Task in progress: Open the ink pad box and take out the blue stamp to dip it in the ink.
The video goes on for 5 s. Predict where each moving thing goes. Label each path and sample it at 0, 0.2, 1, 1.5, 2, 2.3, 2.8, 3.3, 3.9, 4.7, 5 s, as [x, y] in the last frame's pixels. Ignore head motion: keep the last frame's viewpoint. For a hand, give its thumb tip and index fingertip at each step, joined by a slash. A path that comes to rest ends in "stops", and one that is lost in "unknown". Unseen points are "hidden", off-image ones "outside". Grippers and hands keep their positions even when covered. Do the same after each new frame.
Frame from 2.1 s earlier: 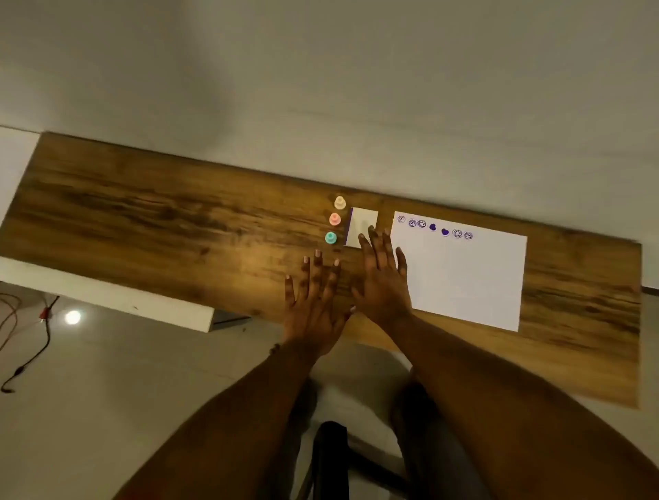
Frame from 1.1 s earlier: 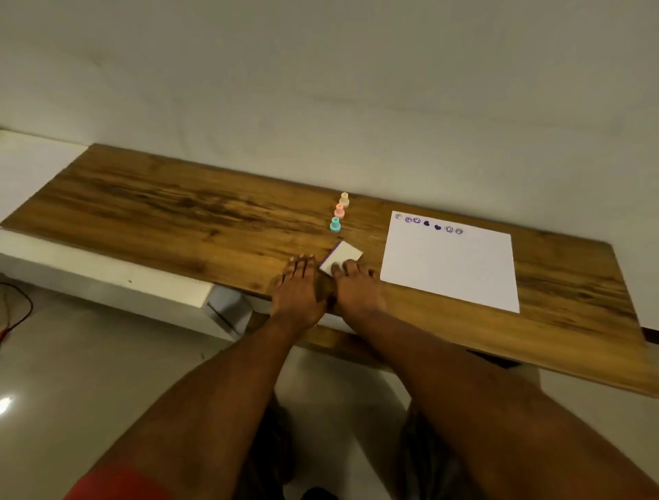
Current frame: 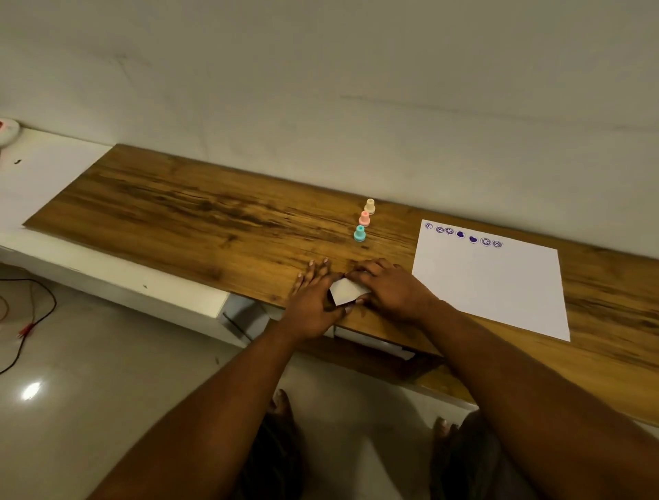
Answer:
purple ink pad box with white lid: [348, 291] [348, 292] [352, 275] [353, 278] [353, 279] stops
blue stamp: [359, 233] [359, 233] [359, 233] [359, 233] [359, 233] [356, 234] [340, 234] [336, 242] [333, 247] [363, 270] [361, 267]
blue stamp cap: hidden hidden hidden hidden hidden hidden [335, 238] [331, 247] [321, 255] [318, 272] [318, 272]
left hand: [350, 305]/[340, 270] [348, 310]/[338, 270] [346, 309]/[322, 252] [345, 308]/[322, 256] [352, 301]/[324, 255] [352, 290]/[323, 252] [342, 253]/[330, 233] [338, 252]/[330, 234] [327, 261]/[320, 246] [344, 283]/[332, 252] [354, 302]/[344, 269]
right hand: [356, 296]/[347, 271] [356, 281]/[347, 271] [356, 248]/[356, 243] [359, 248]/[360, 237] [357, 232]/[365, 212] [352, 235]/[359, 226] [340, 230]/[342, 227] [333, 238]/[338, 237] [332, 247]/[332, 241] [350, 273]/[363, 270] [348, 269]/[363, 264]

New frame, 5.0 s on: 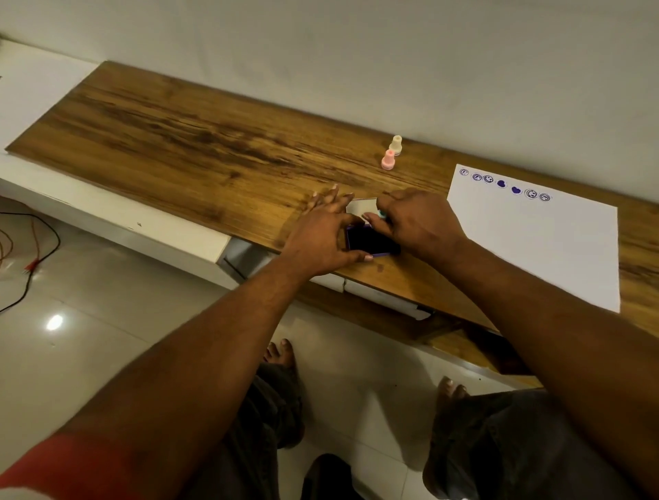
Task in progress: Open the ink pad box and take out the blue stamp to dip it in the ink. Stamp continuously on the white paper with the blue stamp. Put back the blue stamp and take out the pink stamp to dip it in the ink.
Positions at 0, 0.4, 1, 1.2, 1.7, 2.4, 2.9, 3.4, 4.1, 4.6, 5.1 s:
blue stamp: [382, 214] [390, 209] [403, 201] [456, 186] [592, 186] [584, 190] [573, 193] [572, 192] [629, 170] [405, 168] [333, 206]
left hand: [371, 254]/[361, 217] [368, 253]/[361, 219] [374, 257]/[362, 218] [398, 246]/[378, 199] [515, 257]/[499, 207] [548, 250]/[536, 211] [548, 250]/[536, 212] [547, 249]/[536, 211] [553, 241]/[537, 204] [357, 202]/[349, 183] [337, 226]/[324, 205]
right hand: [367, 215]/[385, 210] [369, 250]/[378, 223] [407, 187]/[407, 206] [463, 179]/[455, 194] [594, 182]/[587, 188] [582, 188]/[585, 186] [573, 189]/[573, 189] [570, 189]/[577, 185] [637, 168]/[624, 172] [401, 170]/[403, 162] [333, 213]/[331, 200]

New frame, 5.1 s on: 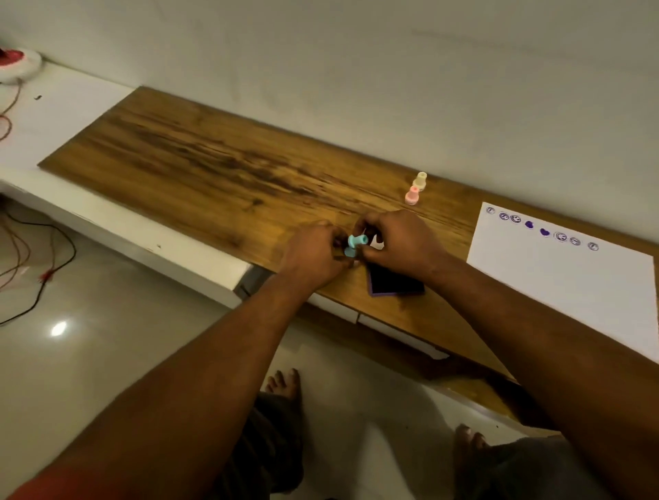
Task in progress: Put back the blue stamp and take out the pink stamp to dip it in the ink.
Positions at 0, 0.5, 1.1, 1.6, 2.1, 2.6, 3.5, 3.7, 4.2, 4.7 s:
pink stamp: [412, 195] [412, 195] [412, 195] [412, 195] [414, 196] [378, 206] [385, 241] [387, 244] [395, 250] [401, 250]
pink stamp cap: hidden hidden hidden hidden hidden [374, 211] [380, 244] [380, 248] [345, 269] [347, 267]
left hand: [359, 260]/[346, 237] [351, 253]/[343, 237] [350, 253]/[341, 237] [354, 251]/[347, 229] [357, 248]/[346, 217] [388, 222]/[373, 204] [387, 255]/[383, 237] [383, 260]/[381, 243] [351, 279]/[349, 259] [357, 270]/[347, 245]
right hand: [357, 249]/[355, 235] [354, 248]/[353, 232] [348, 242]/[353, 237] [409, 193]/[417, 176] [410, 199]/[418, 191] [381, 199]/[386, 197] [389, 240]/[393, 253] [390, 246]/[393, 253] [393, 250]/[396, 253] [392, 255]/[400, 250]

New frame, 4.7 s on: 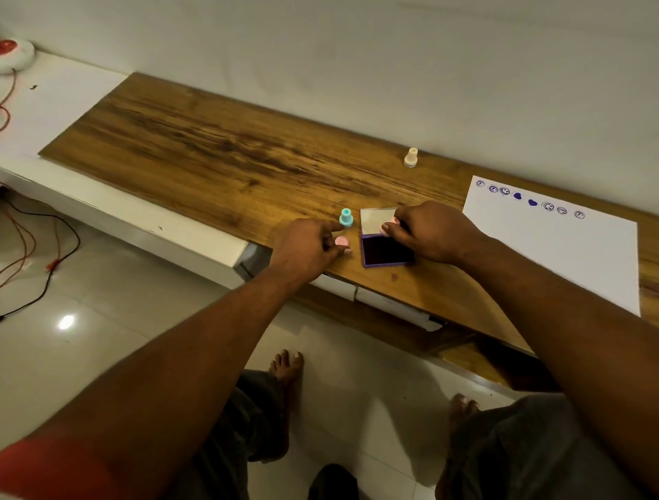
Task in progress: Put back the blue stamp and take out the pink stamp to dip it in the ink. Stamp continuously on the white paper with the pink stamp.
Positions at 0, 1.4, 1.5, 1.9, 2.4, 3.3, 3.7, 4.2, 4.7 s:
pink stamp: [392, 224] [383, 240] [411, 230] [548, 183] [632, 207] [609, 209] [603, 209] outside [638, 158]
left hand: [350, 244]/[341, 220] [381, 264]/[367, 229] [382, 265]/[369, 225] [444, 245]/[419, 206] [600, 234]/[565, 197] [593, 246]/[560, 205] [593, 247]/[557, 206] [582, 249]/[557, 207] [538, 224]/[518, 183]
right hand: [383, 227]/[392, 223] [385, 259]/[391, 242] [380, 246]/[391, 233] [559, 173]/[541, 201] [639, 201]/[622, 223] [608, 196]/[616, 212] [603, 208]/[608, 222] outside [635, 157]/[606, 169]

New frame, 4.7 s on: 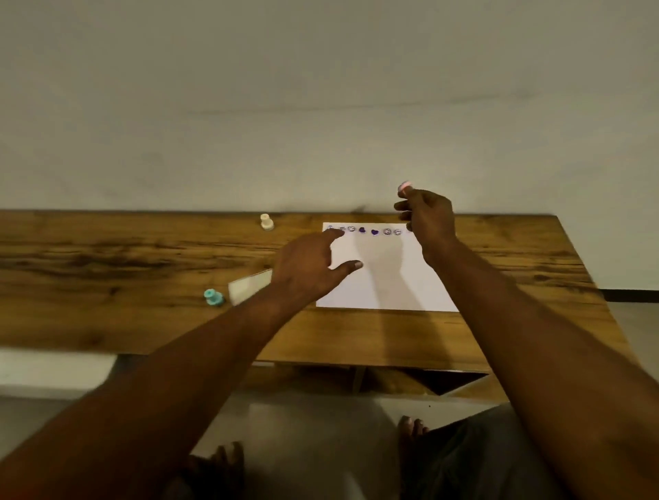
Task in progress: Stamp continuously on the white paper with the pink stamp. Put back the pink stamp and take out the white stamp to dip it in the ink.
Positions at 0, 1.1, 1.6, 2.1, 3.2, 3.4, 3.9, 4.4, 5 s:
pink stamp: [405, 188] [211, 318] [212, 318] [212, 318] [207, 312] stops
white stamp: [266, 221] [266, 221] [266, 221] [266, 221] [248, 239] [224, 259] [238, 282] [233, 298] [225, 321]
white stamp cap: hidden hidden hidden hidden [232, 247] [202, 270] [212, 296] [210, 309] [210, 341]
left hand: [360, 256]/[341, 226] [219, 327]/[206, 315] [218, 326]/[201, 325] [216, 321]/[206, 317] [210, 297]/[185, 279] [208, 275]/[193, 259] [232, 293]/[222, 284] [231, 310]/[219, 296] [220, 346]/[214, 329]
right hand: [407, 186]/[398, 198] [199, 323]/[202, 308] [202, 317]/[212, 312] [195, 314]/[218, 299] [239, 237]/[248, 229] [210, 256]/[221, 253] [224, 281]/[240, 285] [218, 297]/[237, 306] [211, 325]/[227, 325]

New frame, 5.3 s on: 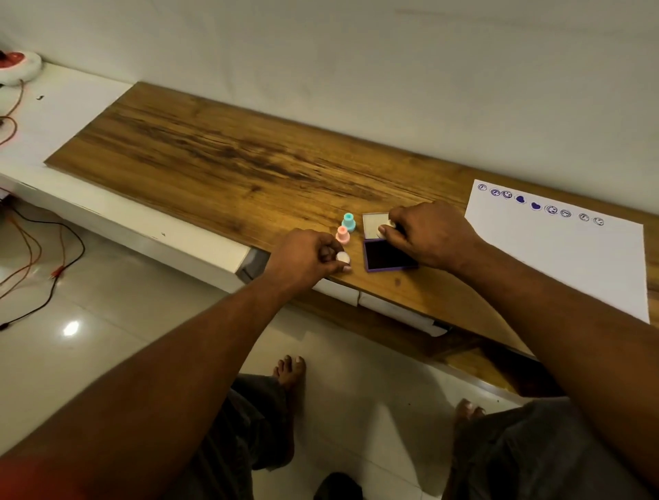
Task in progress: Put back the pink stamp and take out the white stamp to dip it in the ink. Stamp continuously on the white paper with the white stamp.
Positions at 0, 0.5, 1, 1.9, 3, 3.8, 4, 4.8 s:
white stamp: [387, 228] hidden hidden hidden outside outside [640, 213] [642, 213]
left hand: [349, 265]/[340, 248] [374, 262]/[362, 233] [397, 262]/[387, 233] [396, 262]/[385, 231] [597, 243]/[575, 214] [627, 246]/[588, 210] [622, 245]/[587, 211] [622, 250]/[589, 211]
right hand: [379, 228]/[388, 222] [390, 230]/[399, 223] [400, 232]/[415, 232] [401, 258]/[409, 240] outside outside [636, 204]/[643, 218] [638, 203]/[641, 225]

